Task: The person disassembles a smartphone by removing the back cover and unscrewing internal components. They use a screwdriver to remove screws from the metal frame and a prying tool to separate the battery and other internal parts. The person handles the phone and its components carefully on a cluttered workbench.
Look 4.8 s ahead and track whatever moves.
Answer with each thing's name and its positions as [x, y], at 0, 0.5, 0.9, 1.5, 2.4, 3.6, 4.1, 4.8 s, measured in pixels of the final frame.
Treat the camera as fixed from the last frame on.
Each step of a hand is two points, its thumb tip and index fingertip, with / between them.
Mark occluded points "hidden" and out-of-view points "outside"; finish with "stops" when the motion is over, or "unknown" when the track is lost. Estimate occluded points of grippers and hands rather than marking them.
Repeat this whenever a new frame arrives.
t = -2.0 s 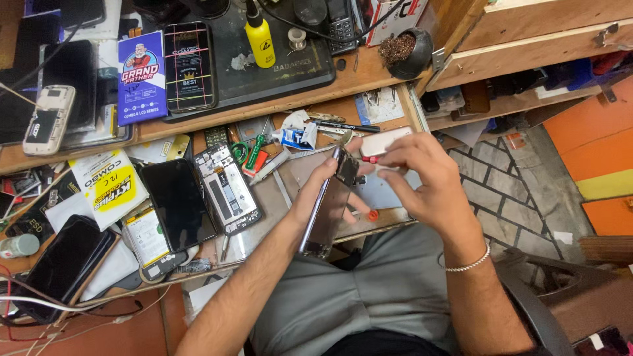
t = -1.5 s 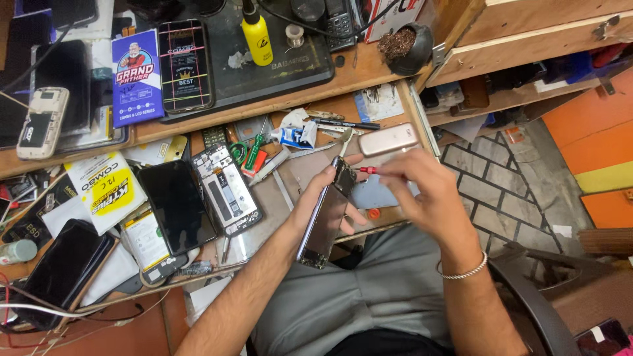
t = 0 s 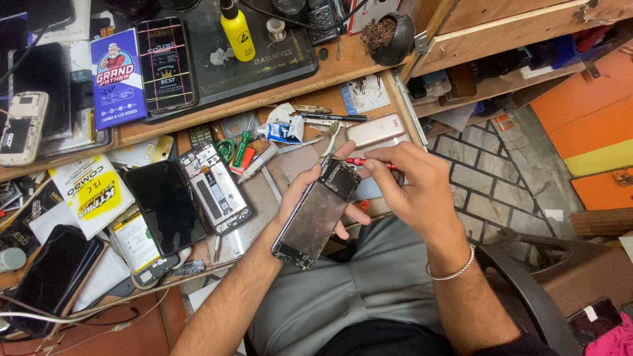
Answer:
opened smartphone: [315, 213] [312, 212] [313, 213] [314, 214] [316, 215] [328, 231] stops
red precision screwdriver: [375, 164] [363, 163] [361, 162] [360, 167] [368, 177] [372, 184] [377, 187] [372, 183]
left hand: [318, 165]/[353, 145] [313, 162]/[343, 138] [314, 163]/[344, 150] [321, 168]/[346, 152] [332, 173]/[353, 156] [348, 189]/[363, 156] [349, 190]/[358, 156] [343, 186]/[358, 163]
right hand: [369, 162]/[369, 156] [354, 166]/[359, 155] [352, 167]/[361, 162] [361, 175]/[357, 172] [366, 184]/[363, 184] [375, 188]/[370, 198] [378, 184]/[372, 187] [370, 190]/[378, 188]

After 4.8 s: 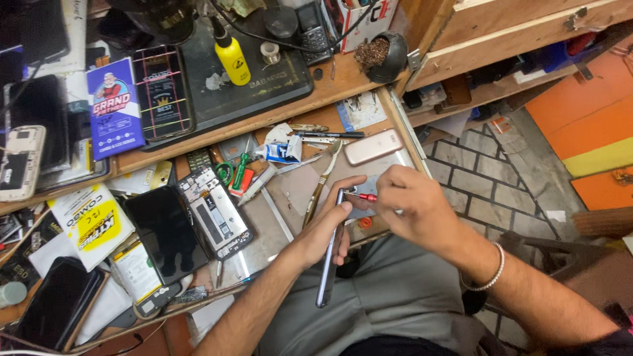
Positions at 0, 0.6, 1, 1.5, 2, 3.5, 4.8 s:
opened smartphone: [330, 248] [326, 245] [326, 243] [326, 242] [321, 239] [320, 231] [323, 233]
red precision screwdriver: [374, 199] [369, 199] [379, 200] [382, 199] [398, 205] [369, 216] [375, 210]
left hand: [346, 203]/[360, 179] [341, 199]/[358, 178] [342, 196]/[358, 177] [340, 195]/[357, 178] [332, 192]/[365, 188] [322, 180]/[356, 171] [325, 177]/[359, 178]
right hand: [372, 206]/[380, 204] [369, 198]/[362, 192] [367, 214]/[366, 187] [372, 207]/[367, 192] [385, 211]/[379, 197] [351, 219]/[351, 207] [354, 210]/[359, 204]

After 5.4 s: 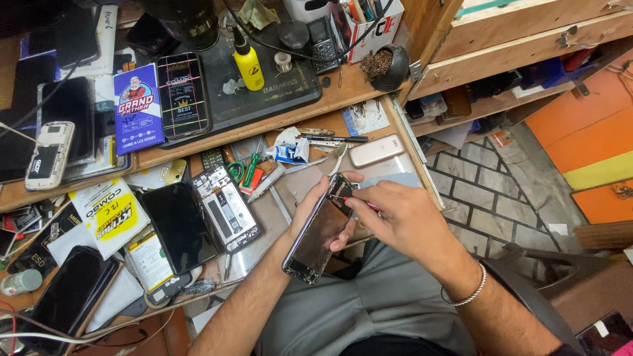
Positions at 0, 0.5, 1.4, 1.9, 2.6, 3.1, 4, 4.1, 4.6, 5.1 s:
red precision screwdriver: [368, 205] [356, 205] [375, 206] [363, 202] [370, 202] [395, 195] [380, 211] [379, 211] [370, 209] [364, 204]
left hand: [322, 174]/[360, 177] [327, 178]/[357, 179] [335, 178]/[357, 170] [332, 177]/[354, 168] [330, 178]/[353, 172] [316, 171]/[356, 167] [318, 171]/[365, 181] stops
right hand: [352, 207]/[355, 199] [351, 216]/[353, 202] [359, 211]/[359, 202] [368, 201]/[362, 197] [358, 218]/[364, 183] [380, 197]/[381, 187] [361, 211]/[363, 205] [362, 212]/[363, 205] [355, 212]/[368, 213] [361, 226]/[358, 194]

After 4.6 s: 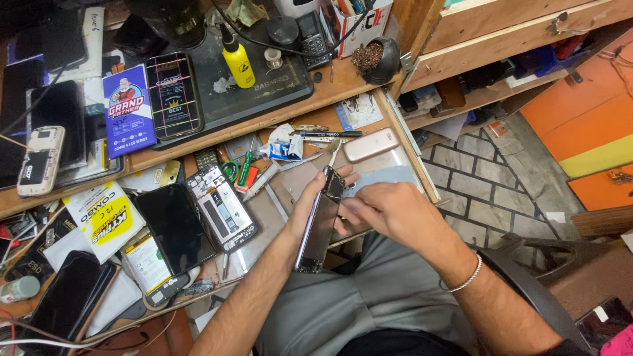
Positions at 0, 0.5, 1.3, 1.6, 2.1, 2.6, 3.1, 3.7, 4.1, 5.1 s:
opened smartphone: [319, 220] [318, 220] [319, 221] [321, 222] [339, 217] [317, 196] [310, 200] [302, 184] [341, 183] [319, 203]
red precision screwdriver: [366, 203] [358, 198] [372, 199] [378, 188] [425, 159] [389, 175] [382, 174] [360, 186] [383, 134] [374, 168]
left hand: [318, 172]/[350, 167] [314, 172]/[347, 168] [312, 171]/[346, 169] [318, 173]/[351, 171] [367, 182]/[347, 155] [298, 148]/[344, 138] [287, 151]/[324, 130] [249, 192]/[251, 145] [285, 156]/[342, 154] [288, 154]/[341, 159]
right hand: [351, 207]/[364, 207] [357, 220]/[353, 189] [362, 207]/[360, 196] [371, 193]/[368, 182] [410, 158]/[410, 151] [368, 175]/[365, 176] [364, 174]/[358, 174] [340, 192]/[335, 189] [363, 146]/[355, 140] [360, 166]/[362, 159]

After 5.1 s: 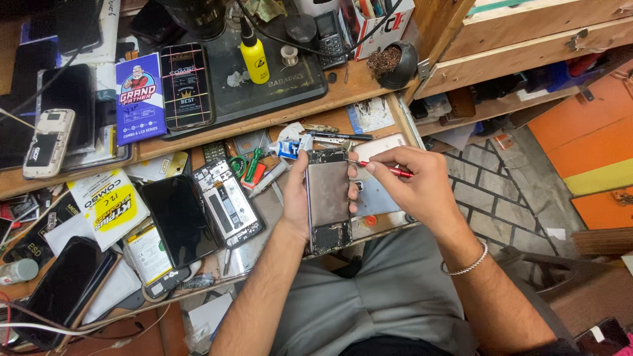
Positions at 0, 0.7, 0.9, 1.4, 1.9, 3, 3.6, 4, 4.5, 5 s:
opened smartphone: [328, 201] [335, 224] [335, 224] [335, 225] [334, 219] [326, 220] stops
red precision screwdriver: [387, 169] [372, 190] [376, 186] [377, 188] [382, 187] [395, 185] [396, 188] [384, 186] [371, 187] [383, 192]
left hand: [300, 150]/[353, 158] [323, 172]/[363, 184] [321, 174]/[359, 182] [328, 172]/[362, 182] [328, 167]/[360, 176] [316, 164]/[363, 173] [311, 163]/[364, 177] [325, 173]/[357, 178] [330, 171]/[357, 179] [324, 169]/[359, 180]
right hand: [373, 167]/[375, 159] [370, 195]/[368, 186] [371, 199]/[367, 174] [373, 191]/[379, 189] [376, 204]/[376, 178] [383, 191]/[380, 179] [381, 188]/[380, 183] [372, 199]/[374, 169] [375, 188]/[376, 182] [376, 206]/[372, 186]

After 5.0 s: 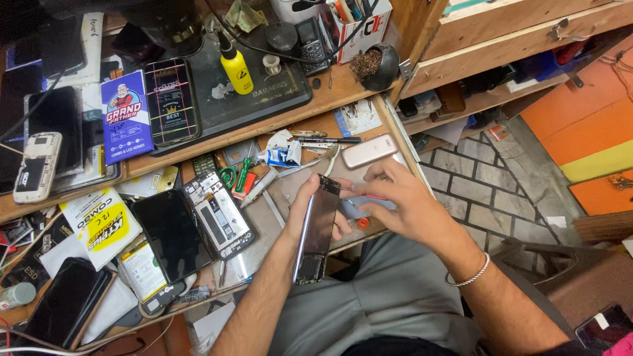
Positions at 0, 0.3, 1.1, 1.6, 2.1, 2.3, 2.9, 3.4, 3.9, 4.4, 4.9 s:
red precision screwdriver: [370, 195] [368, 193] [379, 192] [371, 192] [368, 197] [376, 192] [372, 190] [368, 183] stops
left hand: [312, 175]/[349, 184] [311, 175]/[348, 185] [309, 174]/[352, 176] [301, 171]/[350, 174] [292, 170]/[353, 169] [292, 172]/[353, 170] [302, 171]/[355, 168] [318, 168]/[357, 169] [325, 168]/[361, 171] [325, 169]/[359, 168] [326, 169]/[359, 166]
right hand: [364, 209]/[358, 189] [364, 206]/[361, 180] [369, 197]/[368, 188] [358, 192]/[357, 186] [355, 198]/[354, 192] [362, 192]/[358, 188] [354, 192]/[356, 184] [358, 185]/[358, 179] [363, 197]/[356, 174] [363, 183]/[362, 179] [360, 196]/[356, 174]

